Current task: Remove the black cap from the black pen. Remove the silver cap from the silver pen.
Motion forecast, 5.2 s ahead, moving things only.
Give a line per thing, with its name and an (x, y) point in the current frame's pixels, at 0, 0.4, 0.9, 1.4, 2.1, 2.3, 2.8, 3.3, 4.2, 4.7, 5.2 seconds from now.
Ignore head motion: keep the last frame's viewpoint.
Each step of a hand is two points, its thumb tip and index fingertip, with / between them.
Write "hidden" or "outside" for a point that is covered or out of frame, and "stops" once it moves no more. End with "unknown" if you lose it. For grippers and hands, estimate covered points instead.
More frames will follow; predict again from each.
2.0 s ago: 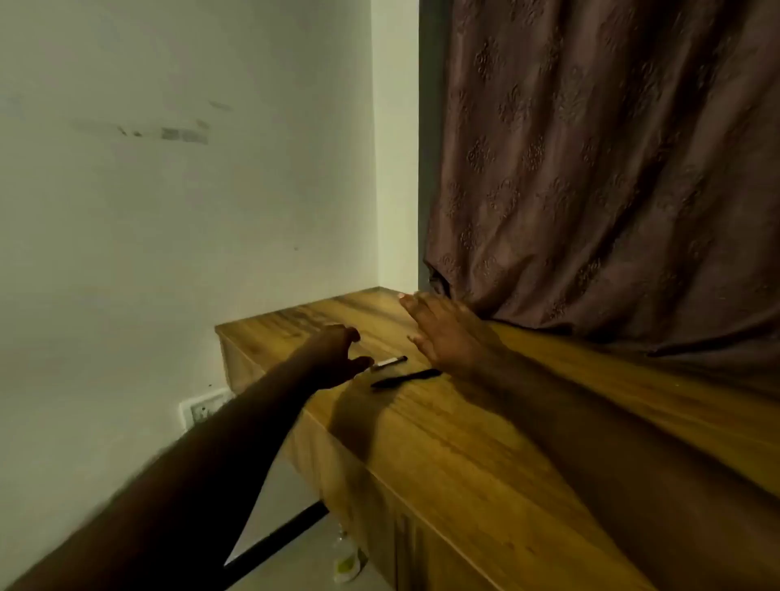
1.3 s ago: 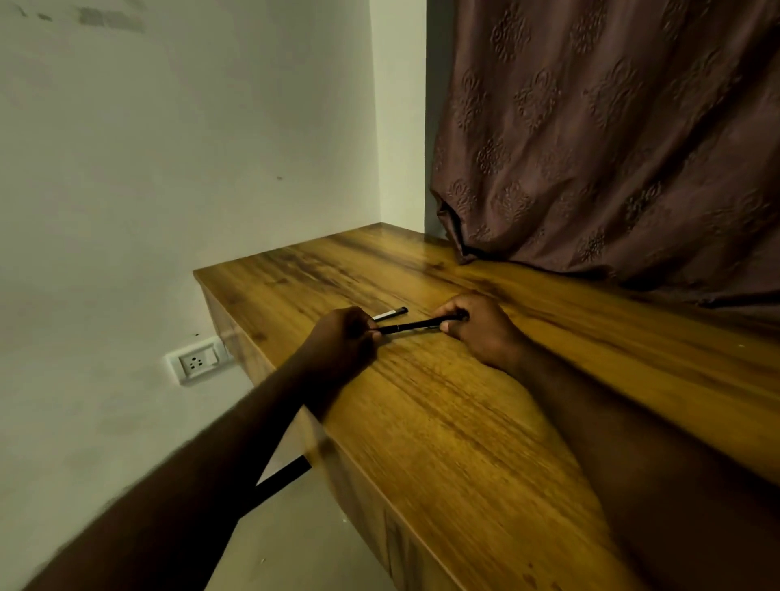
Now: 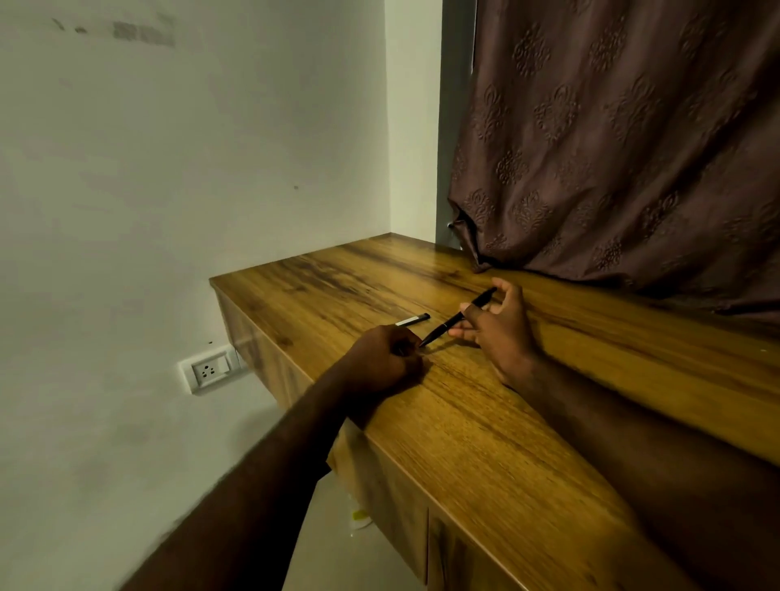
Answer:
black pen: (456, 319) (432, 326) (442, 337) (436, 345) stops
small black pen cap: hidden hidden (462, 334) (462, 343) (467, 346) (484, 342) (490, 341) (497, 341) stops
tiny white and metal pen insert: hidden hidden hidden hidden hidden hidden (465, 346) (464, 345) (464, 344) (469, 344) (513, 342)
left hand: (428, 358)/(424, 354) (396, 337)/(394, 337) (433, 348)/(431, 336) (422, 347)/(427, 343) (425, 349)/(430, 346) (424, 349)/(429, 345) (425, 351)/(430, 352) (425, 350)/(429, 347) (424, 348)/(432, 345) (430, 347)/(435, 345) (428, 352)/(428, 352)
right hand: (464, 305)/(492, 276) (465, 316)/(464, 317) (460, 331)/(461, 330) (458, 343)/(458, 341) (463, 348)/(464, 346) (479, 344)/(479, 341) (469, 343)/(471, 348) (499, 339)/(496, 337) (502, 315)/(512, 326) (469, 344)/(467, 344) (514, 342)/(516, 347)

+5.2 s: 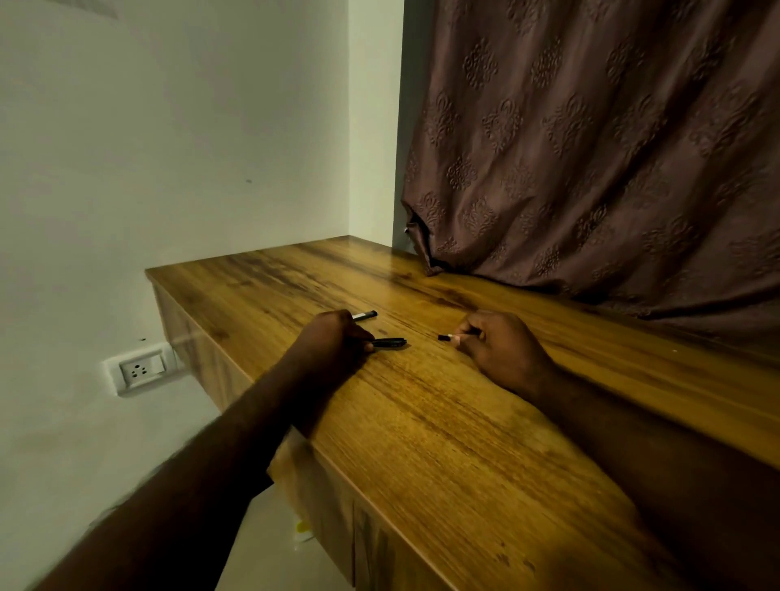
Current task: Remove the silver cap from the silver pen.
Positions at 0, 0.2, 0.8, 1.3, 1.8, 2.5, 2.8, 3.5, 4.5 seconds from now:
black pen: (381, 342) (383, 342) (385, 343) (385, 344) (386, 347) (373, 346) (374, 338) (397, 353) (397, 353)
silver pen-like case: (361, 316) (361, 316) (361, 316) (361, 316) (361, 316) (355, 317) (358, 317) (361, 301) (403, 340)
short dark cap of the silver case: (372, 313) (372, 313) (372, 313) (372, 313) (372, 313) (372, 313) (372, 314) (381, 292) (425, 330)
left hand: (370, 346)/(370, 346) (372, 344)/(373, 345) (374, 345)/(377, 338) (373, 343)/(378, 336) (376, 339)/(375, 336) (355, 322)/(345, 319) (351, 319)/(343, 330) (350, 308)/(346, 307) (396, 357)/(390, 347)
right hand: (454, 337)/(456, 342) (453, 347)/(455, 352) (449, 349)/(451, 350) (459, 337)/(457, 339) (442, 330)/(446, 341) (417, 324)/(402, 329) (405, 328)/(399, 320) (420, 319)/(416, 315) (432, 319)/(431, 336)

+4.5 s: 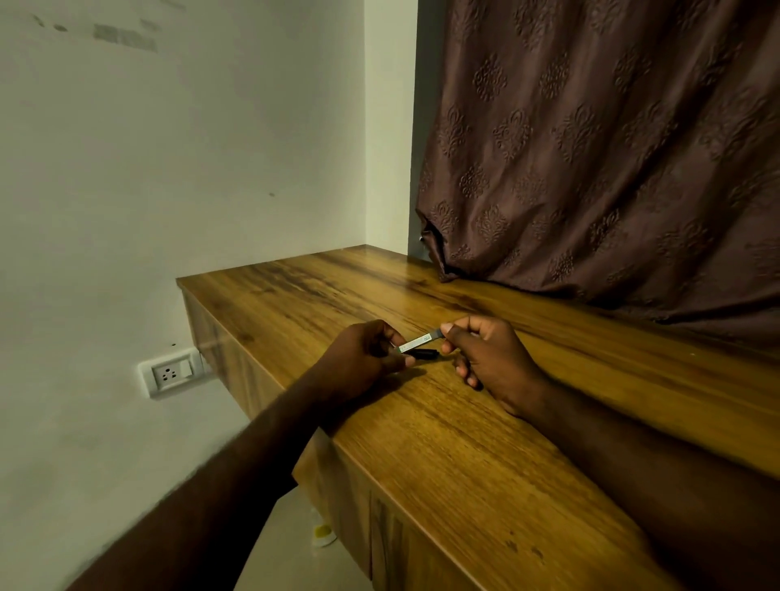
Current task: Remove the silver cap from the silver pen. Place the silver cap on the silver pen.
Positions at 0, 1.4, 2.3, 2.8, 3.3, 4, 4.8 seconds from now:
silver pen-like case: (417, 342) (421, 356) (440, 359) (444, 360) (447, 362) (442, 356) (429, 347)
short dark cap of the silver case: (439, 333) (482, 376) stops
left hand: (410, 359)/(405, 349) (418, 363)/(417, 361) (427, 362)/(433, 347) (432, 361)/(438, 343) (431, 364)/(441, 343) (426, 363)/(432, 347) (422, 351)/(426, 335)
right hand: (445, 323)/(444, 339) (481, 352)/(479, 364) (456, 355)/(451, 377) (459, 364)/(457, 380) (459, 369)/(461, 384) (458, 352)/(456, 377) (456, 350)/(453, 359)

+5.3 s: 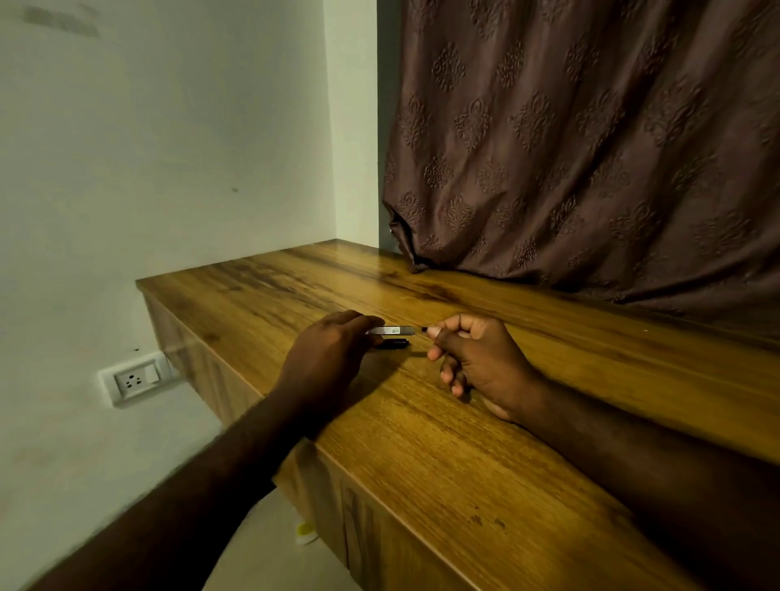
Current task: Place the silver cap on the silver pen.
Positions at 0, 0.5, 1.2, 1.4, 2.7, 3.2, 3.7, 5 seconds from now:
silver pen-like case: (389, 330) (377, 323) (370, 318) (371, 320) (373, 324) (373, 323) (373, 324) (380, 330)
left hand: (375, 337)/(384, 319) (381, 347)/(373, 328) (367, 331)/(366, 319) (368, 332)/(367, 320) (370, 335)/(369, 324) (370, 335)/(368, 324) (371, 336)/(369, 325) (382, 348)/(378, 339)
right hand: (430, 329)/(430, 335) (467, 307)/(463, 310) (459, 312)/(457, 316) (441, 327)/(442, 328) (449, 327)/(445, 326) (458, 335)/(452, 337) (455, 335)/(444, 333) (436, 355)/(444, 354)

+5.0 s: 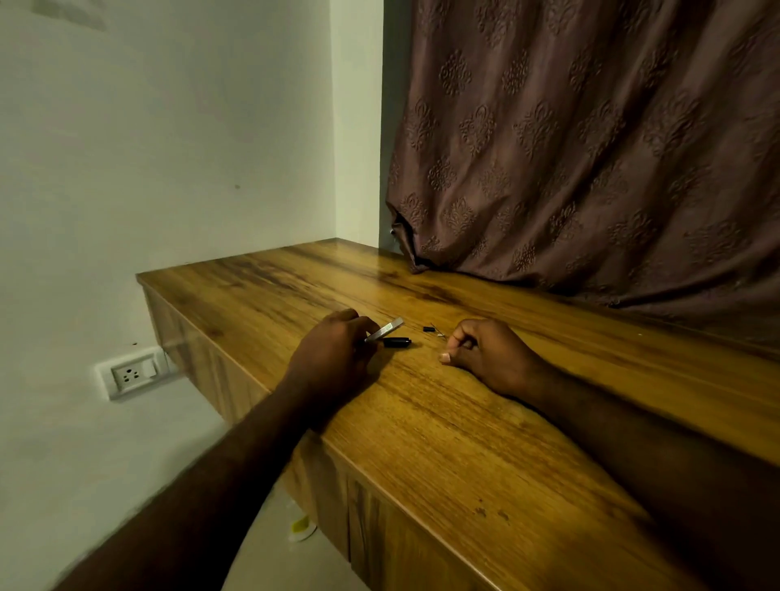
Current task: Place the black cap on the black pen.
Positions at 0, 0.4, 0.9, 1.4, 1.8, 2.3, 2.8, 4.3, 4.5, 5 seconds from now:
black pen: (392, 342) (392, 342) hidden hidden hidden (368, 341) (371, 340) (391, 333) stops
silver pen-like case: (385, 329) (394, 340) (394, 343) (392, 342) (394, 342) (335, 310) (341, 319) hidden hidden hidden
short dark cap of the silver case: (448, 358) (421, 333) (418, 338) (416, 340) (412, 339) (351, 305) (357, 317) hidden hidden hidden
left hand: (387, 347)/(382, 337) (392, 352)/(392, 348) (394, 354)/(397, 344) (393, 349)/(395, 341) (393, 351)/(397, 340) (324, 323)/(325, 319) (332, 323)/(325, 313) (383, 338)/(370, 331) stops
right hand: (438, 355)/(447, 354) (423, 332)/(419, 328) (418, 341)/(416, 336) (422, 343)/(411, 333) (422, 341)/(411, 329) (407, 345)/(398, 337) (407, 347)/(393, 336) (439, 338)/(456, 343) (437, 337)/(453, 344) (448, 332)/(455, 341)

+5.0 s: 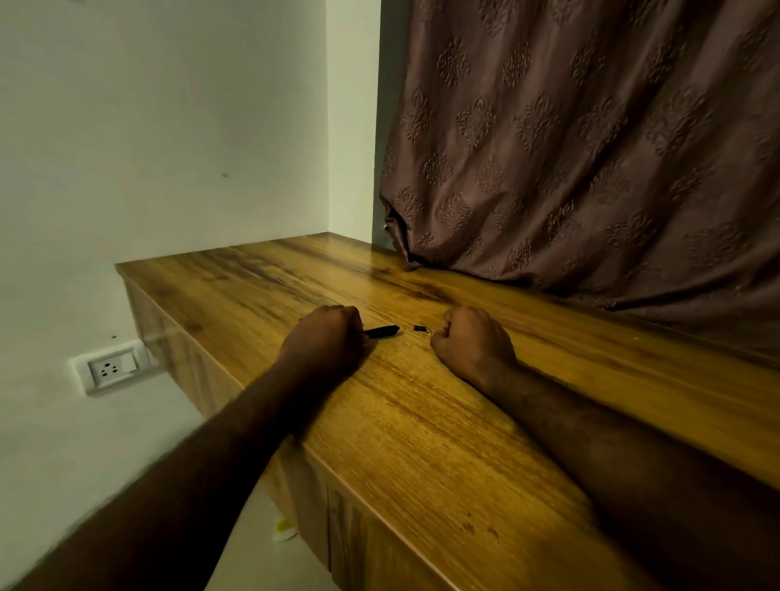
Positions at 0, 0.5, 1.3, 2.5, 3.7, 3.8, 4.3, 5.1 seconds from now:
black pen: (373, 333) (372, 327) (369, 324) (371, 325) (378, 330) (380, 331) (364, 305) (377, 323)
tiny white and metal pen insert: (433, 336) (433, 336) (433, 336) (433, 336) (433, 336) (433, 336) (433, 336) (411, 321)
left hand: (374, 334)/(358, 331) (370, 336)/(361, 325) (368, 338)/(359, 326) (370, 338)/(364, 323) (369, 345)/(370, 329) (369, 345)/(371, 329) (359, 315)/(359, 303) (381, 325)/(380, 322)
right hand: (440, 332)/(447, 341) (437, 315)/(436, 326) (440, 321)/(438, 331) (443, 328)/(443, 338) (432, 332)/(432, 336) (431, 332)/(430, 336) (440, 325)/(438, 330) (417, 303)/(414, 309)

